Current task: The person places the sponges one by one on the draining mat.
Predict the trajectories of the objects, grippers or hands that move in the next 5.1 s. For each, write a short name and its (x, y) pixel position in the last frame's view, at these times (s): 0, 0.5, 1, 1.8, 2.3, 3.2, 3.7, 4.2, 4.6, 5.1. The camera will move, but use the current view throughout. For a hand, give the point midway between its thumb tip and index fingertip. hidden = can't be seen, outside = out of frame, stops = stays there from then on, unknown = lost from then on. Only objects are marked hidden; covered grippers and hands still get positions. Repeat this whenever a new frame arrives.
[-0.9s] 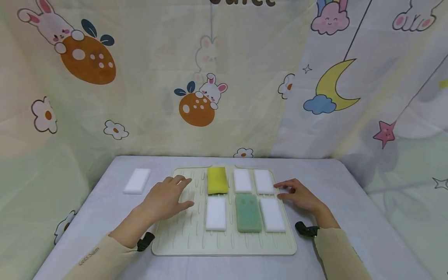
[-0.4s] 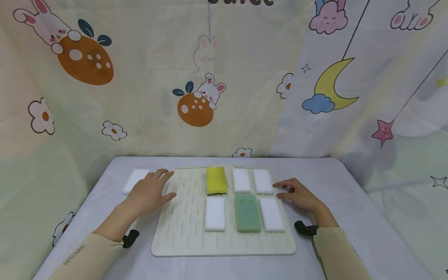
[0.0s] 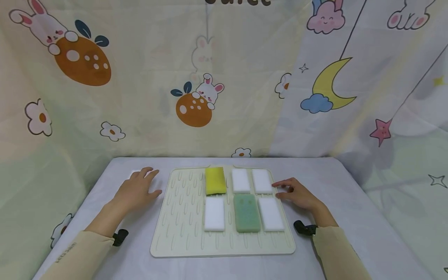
white rectangular sponge: (134, 181) hidden hidden (137, 181) (137, 181) (143, 179) (149, 179) (161, 178) (171, 178) (180, 180)
left hand: (159, 181) (148, 181) (145, 181) (146, 184) (146, 184) (152, 181) (158, 182) (169, 180) (179, 182) (187, 183)

